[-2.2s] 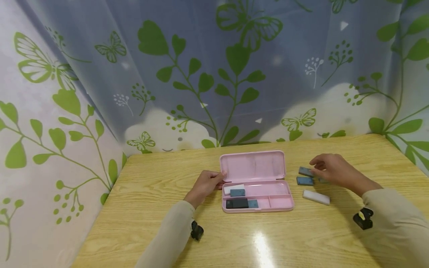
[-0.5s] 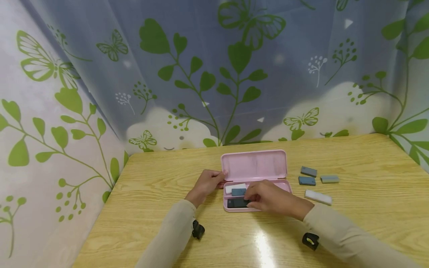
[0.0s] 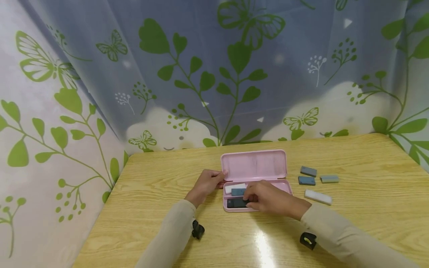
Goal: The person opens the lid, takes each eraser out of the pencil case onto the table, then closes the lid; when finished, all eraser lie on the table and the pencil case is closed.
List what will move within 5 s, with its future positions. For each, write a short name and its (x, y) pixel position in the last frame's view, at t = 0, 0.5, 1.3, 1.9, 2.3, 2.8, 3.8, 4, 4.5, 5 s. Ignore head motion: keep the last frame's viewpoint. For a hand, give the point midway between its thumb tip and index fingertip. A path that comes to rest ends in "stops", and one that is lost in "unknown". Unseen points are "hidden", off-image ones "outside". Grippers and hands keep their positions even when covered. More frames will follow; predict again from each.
black eraser: (241, 202) (242, 201) (271, 197) (306, 192) (325, 193) (331, 195) (339, 196) stops
right hand: (244, 200) (245, 199) (273, 197) (307, 193) (324, 193) (330, 195) (339, 195) (340, 195) (338, 191) (302, 184)

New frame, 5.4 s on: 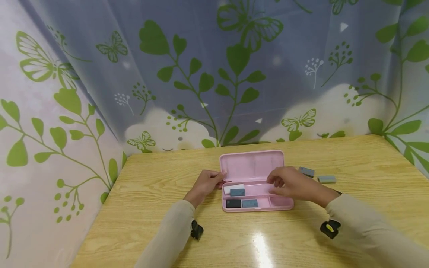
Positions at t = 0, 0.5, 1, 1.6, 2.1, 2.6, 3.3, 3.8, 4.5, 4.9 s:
blue eraser: (237, 192) (237, 192) (237, 192) (239, 192) (263, 186) (298, 193) (317, 207) (318, 206) stops
right hand: (266, 185) (244, 187) (240, 189) (243, 189) (266, 184) (300, 190) (317, 202) (319, 203) (304, 188) (272, 184)

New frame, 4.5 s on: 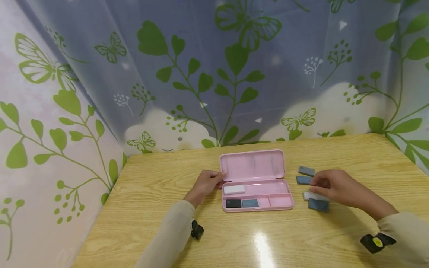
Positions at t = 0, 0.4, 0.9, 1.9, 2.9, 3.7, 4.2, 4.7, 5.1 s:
white eraser: (235, 189) (235, 189) (235, 189) (234, 190) (234, 190) (251, 190) (286, 199) (315, 217) (319, 226)
right hand: (305, 187) (272, 184) (250, 190) (241, 186) (241, 188) (258, 185) (293, 195) (321, 212) (325, 221)

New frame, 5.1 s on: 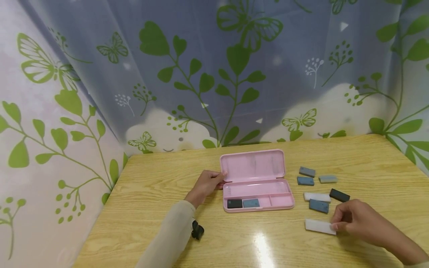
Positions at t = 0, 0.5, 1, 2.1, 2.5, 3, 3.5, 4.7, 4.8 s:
blue eraser: (251, 203) (251, 203) (251, 203) (251, 203) (251, 203) (251, 203) (250, 203) (279, 193) (287, 193)
right hand: (326, 222) (325, 220) (322, 214) (265, 198) (256, 200) (255, 200) (255, 199) (283, 190) (291, 190)

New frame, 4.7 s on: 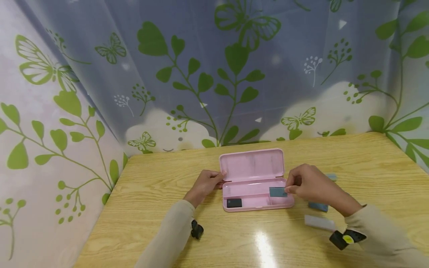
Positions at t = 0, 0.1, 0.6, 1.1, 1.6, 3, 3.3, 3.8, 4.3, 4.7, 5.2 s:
blue eraser: (278, 192) (286, 192) (324, 200) (343, 213) stops
black eraser: (234, 203) (234, 203) (234, 203) (234, 203) (234, 203) (234, 203) (234, 202) (234, 203) (233, 203) (248, 195) (292, 182)
right hand: (283, 189) (291, 189) (328, 197) (346, 207) (342, 202) (243, 198) (240, 199) (240, 200) (239, 199) (253, 191) (294, 179)

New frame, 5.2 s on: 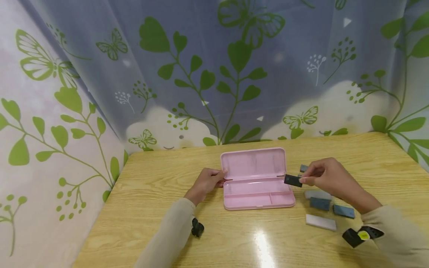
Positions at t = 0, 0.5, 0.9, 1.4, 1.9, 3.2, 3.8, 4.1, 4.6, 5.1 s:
pink pencil case: (256, 179) (256, 179) (256, 179) (256, 179) (256, 179) (257, 179) (259, 188) (259, 191) stops
black eraser: (293, 181) (335, 179) (348, 185) stops
left hand: (227, 171) (227, 171) (227, 172) (227, 171) (227, 169) (225, 161) (226, 169) (229, 175) (236, 185) (237, 187)
right hand: (296, 179) (336, 178) (350, 183) (353, 185) (350, 180) (279, 163) (284, 166) (282, 174) (277, 183) (276, 186)

